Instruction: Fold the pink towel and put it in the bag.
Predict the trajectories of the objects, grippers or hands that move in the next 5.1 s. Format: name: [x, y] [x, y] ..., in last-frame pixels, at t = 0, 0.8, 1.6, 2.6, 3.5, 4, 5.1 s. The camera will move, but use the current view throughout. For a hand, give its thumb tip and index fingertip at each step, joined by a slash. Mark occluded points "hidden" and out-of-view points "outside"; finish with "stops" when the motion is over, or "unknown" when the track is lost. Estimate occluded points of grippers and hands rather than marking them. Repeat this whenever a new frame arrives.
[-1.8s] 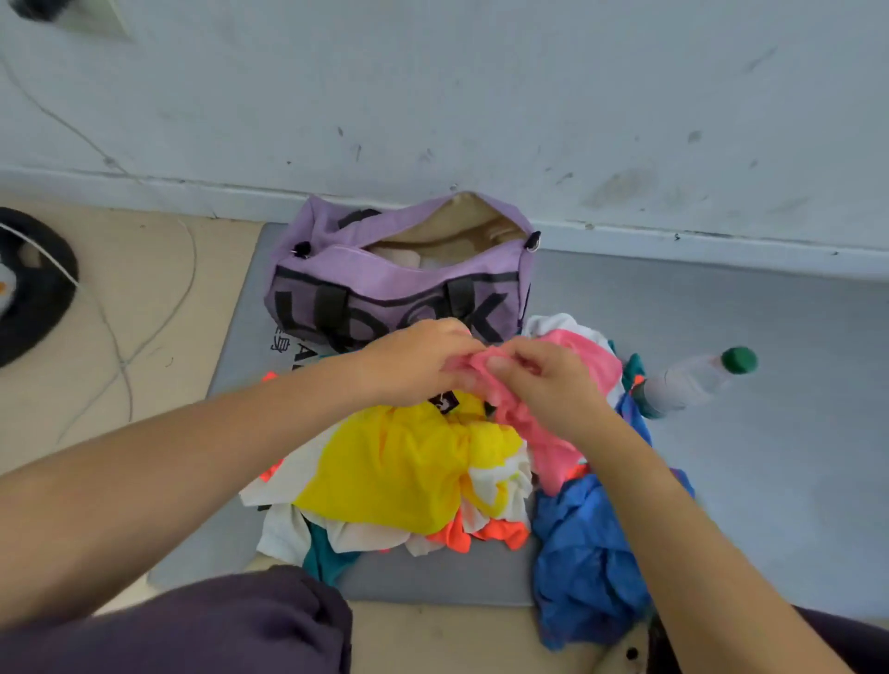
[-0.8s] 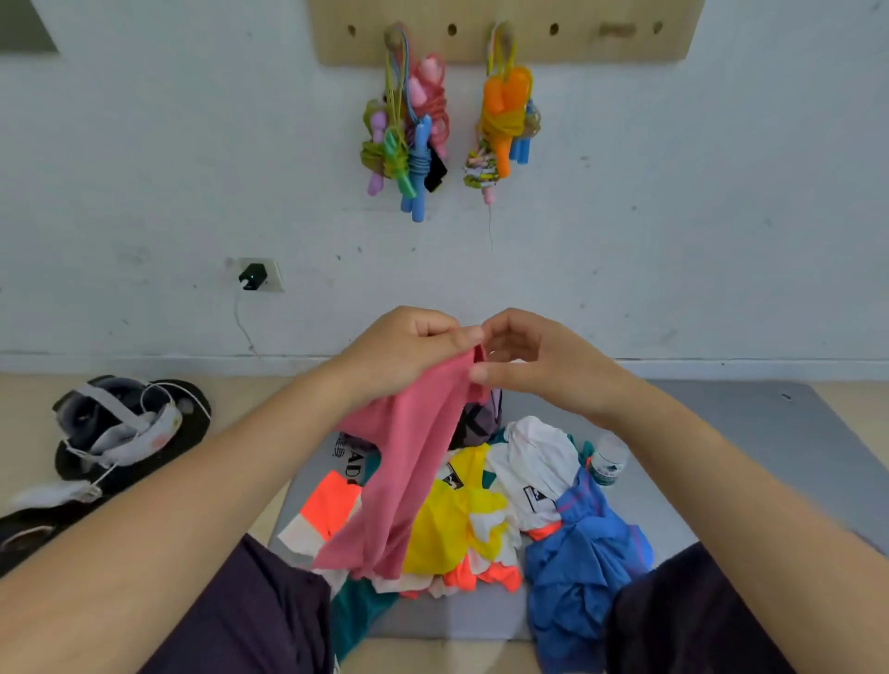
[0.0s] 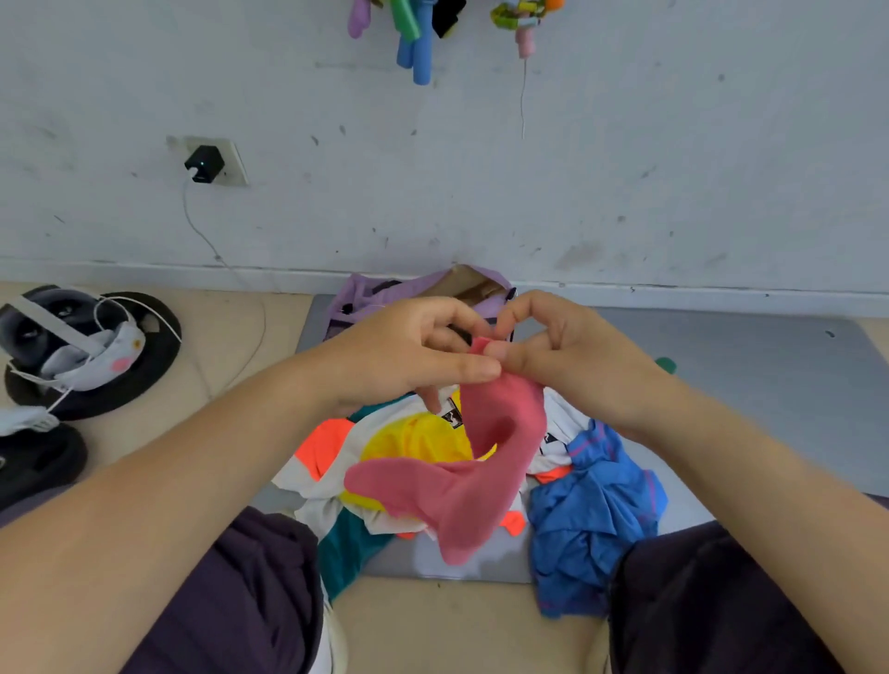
pink towel: [486, 466] [558, 473] [503, 460] [459, 420] [504, 445] [458, 428] [485, 441]
left hand: [496, 372]/[497, 345] [522, 412]/[534, 363] [536, 389]/[520, 387] [442, 265]/[429, 293] [507, 383]/[520, 354] [447, 322]/[454, 306] [475, 342]/[474, 348]
right hand: [488, 346]/[497, 344] [504, 380]/[491, 390] [515, 377]/[505, 390] [522, 379]/[515, 388] [515, 380]/[498, 377] [531, 353]/[531, 368] [512, 379]/[510, 362]

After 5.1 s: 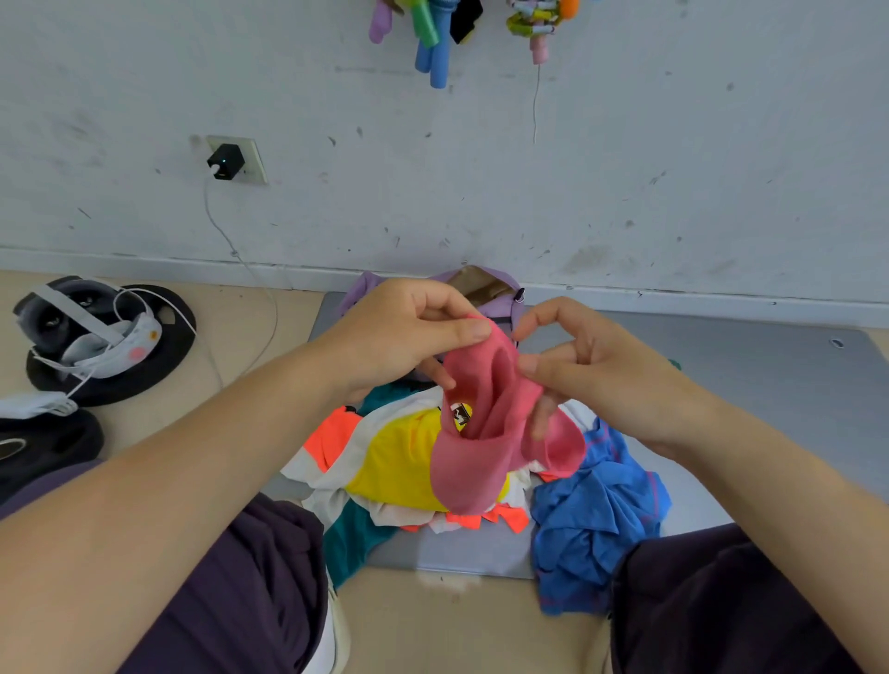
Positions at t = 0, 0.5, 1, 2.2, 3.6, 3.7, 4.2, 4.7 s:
pink towel: [493, 424] [465, 442] [513, 461] [494, 412] [492, 397] [487, 418] [493, 412] [511, 436]
left hand: [486, 330]/[485, 335] [480, 325]/[486, 328] [512, 333]/[523, 344] [450, 302]/[454, 299] [385, 292]/[367, 312] [399, 298]/[384, 314] [487, 336]/[498, 341] [515, 360]/[521, 352]
right hand: [520, 365]/[518, 349] [511, 387]/[513, 396] [509, 356]/[509, 354] [538, 349]/[541, 356] [597, 322]/[617, 338] [584, 339]/[596, 341] [513, 351]/[508, 347] [514, 364]/[537, 352]

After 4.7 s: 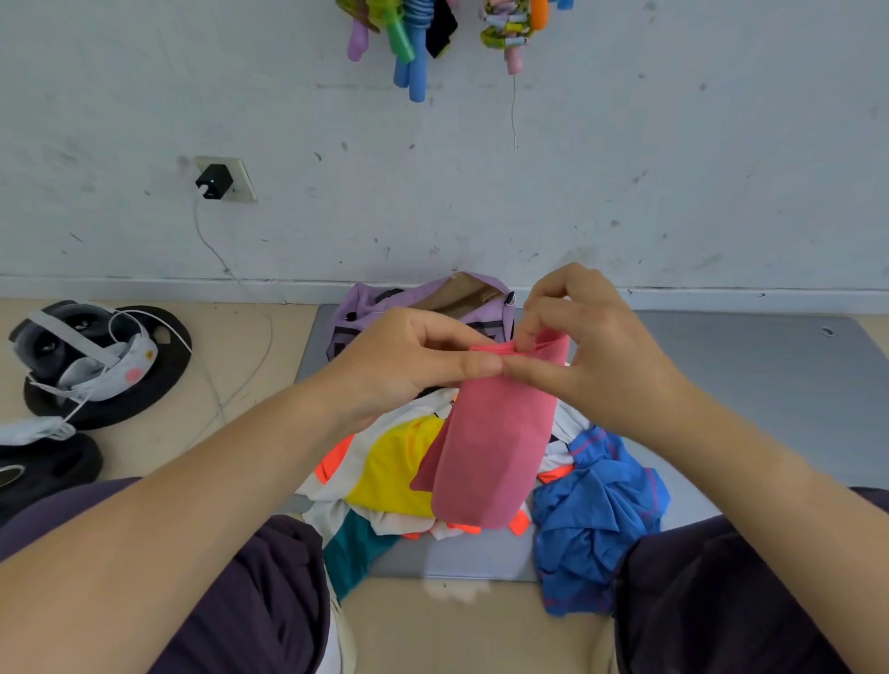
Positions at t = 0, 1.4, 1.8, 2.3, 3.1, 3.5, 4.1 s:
pink towel: [497, 438] [496, 357] [480, 377] [499, 386] [502, 379] [487, 341] [480, 378]
left hand: [497, 364]/[504, 356] [438, 270]/[471, 293] [441, 314]/[459, 308] [446, 316]/[449, 279] [439, 285]/[469, 294] [446, 296]/[457, 291] [449, 322]/[437, 332]
right hand: [497, 368]/[520, 354] [571, 277]/[559, 295] [548, 324]/[525, 318] [556, 305]/[551, 282] [562, 281]/[565, 309] [538, 327]/[558, 245] [531, 344]/[521, 353]

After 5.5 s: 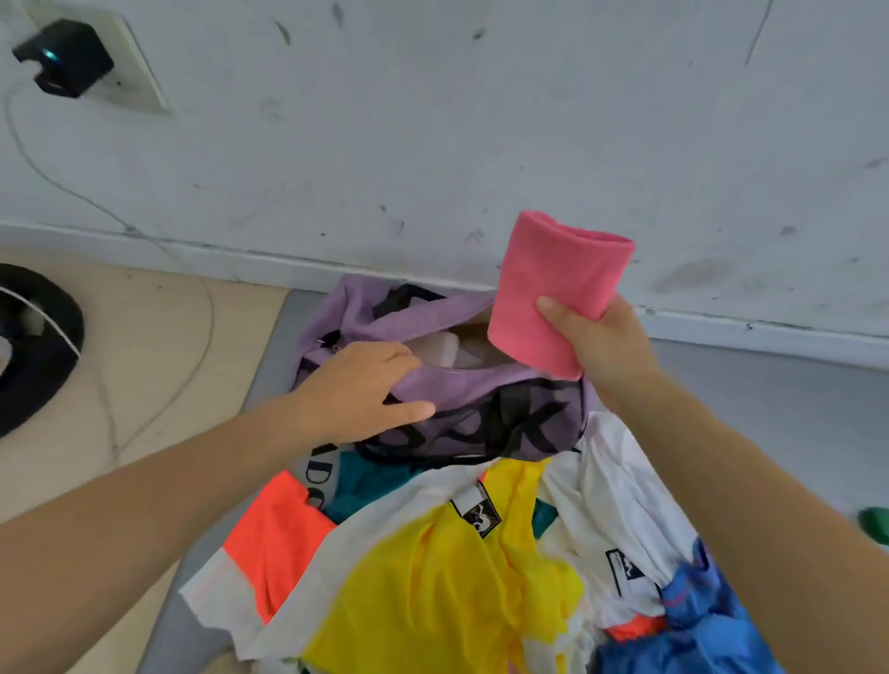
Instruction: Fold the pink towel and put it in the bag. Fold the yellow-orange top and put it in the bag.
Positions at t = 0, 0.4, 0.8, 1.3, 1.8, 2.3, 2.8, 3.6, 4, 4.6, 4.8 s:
pink towel: [556, 289] [498, 380] [516, 380] [517, 342] [517, 342] [517, 342] hidden hidden hidden hidden hidden
purple duffel bag: [444, 382] [425, 368] [446, 368] [469, 360] hidden hidden hidden hidden hidden hidden hidden
left hand: [432, 408]/[417, 366] [417, 381]/[387, 324] [438, 392]/[412, 307] [413, 364]/[374, 294] [467, 421]/[448, 413] [471, 526]/[460, 533] unknown
right hand: [539, 302]/[549, 292] [507, 389]/[501, 374] [508, 378]/[533, 369] [531, 364]/[555, 337] [520, 418]/[528, 428] [543, 523]/[549, 540] unknown

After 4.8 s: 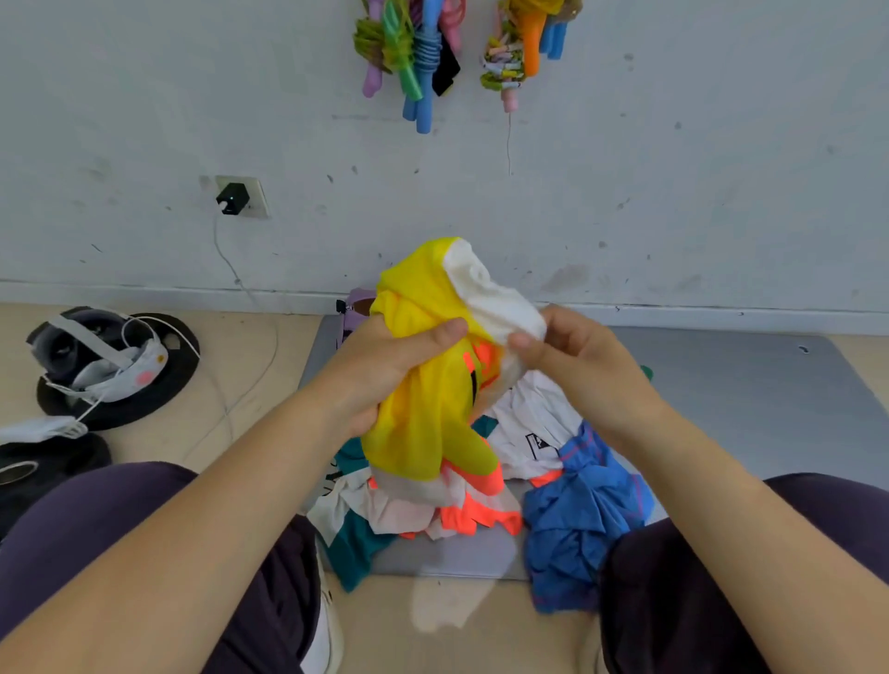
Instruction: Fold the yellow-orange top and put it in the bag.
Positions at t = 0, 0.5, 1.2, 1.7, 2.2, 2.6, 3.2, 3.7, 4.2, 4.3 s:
yellow-orange zip top: [438, 382] [497, 494] [503, 454] [461, 480] [463, 468] [469, 437] [522, 512] [485, 453] [478, 416] [468, 405]
left hand: [468, 325]/[457, 311] [524, 380]/[506, 372] [489, 359]/[455, 365] [484, 371]/[486, 368] [483, 354]/[503, 354] [454, 315]/[443, 304] [537, 464]/[523, 432] [498, 361]/[511, 388] [451, 301]/[466, 299] [441, 297]/[456, 293]
right hand: [511, 340]/[511, 347] [499, 343]/[496, 356] [512, 397]/[496, 399] [547, 396]/[532, 387] [526, 334]/[500, 365] [510, 417]/[498, 414] [484, 430]/[467, 429] [520, 364]/[486, 371] [553, 345]/[481, 363] [505, 375]/[486, 378]

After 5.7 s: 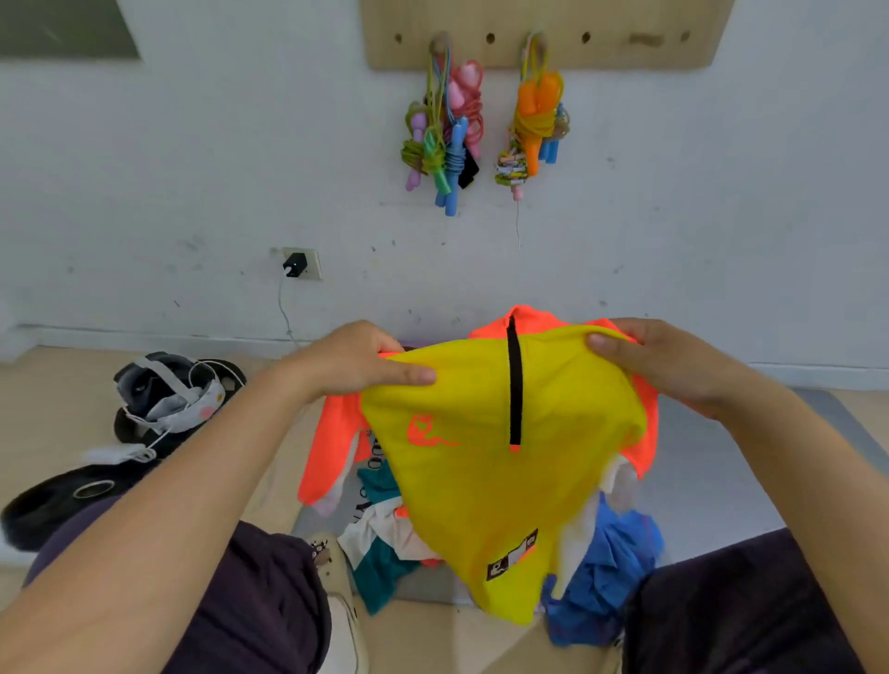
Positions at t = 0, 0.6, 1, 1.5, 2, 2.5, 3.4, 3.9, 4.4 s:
yellow-orange zip top: [500, 452] [520, 419] [478, 554] [480, 572] [479, 550] [480, 572] [475, 541] [474, 527] [473, 540]
left hand: [444, 371]/[379, 369] [440, 221]/[410, 231] [423, 447]/[413, 443] [429, 467]/[414, 466] [421, 466]/[410, 451] [392, 523]/[385, 540] [376, 497]/[378, 497] [371, 476]/[368, 484] [428, 497]/[418, 484]
right hand: [588, 336]/[565, 341] [623, 201]/[616, 215] [526, 451]/[538, 442] [525, 469]/[533, 468] [535, 470]/[552, 453] [565, 527]/[579, 554] [574, 506]/[573, 507] [581, 490]/[580, 494] [522, 504]/[527, 492]

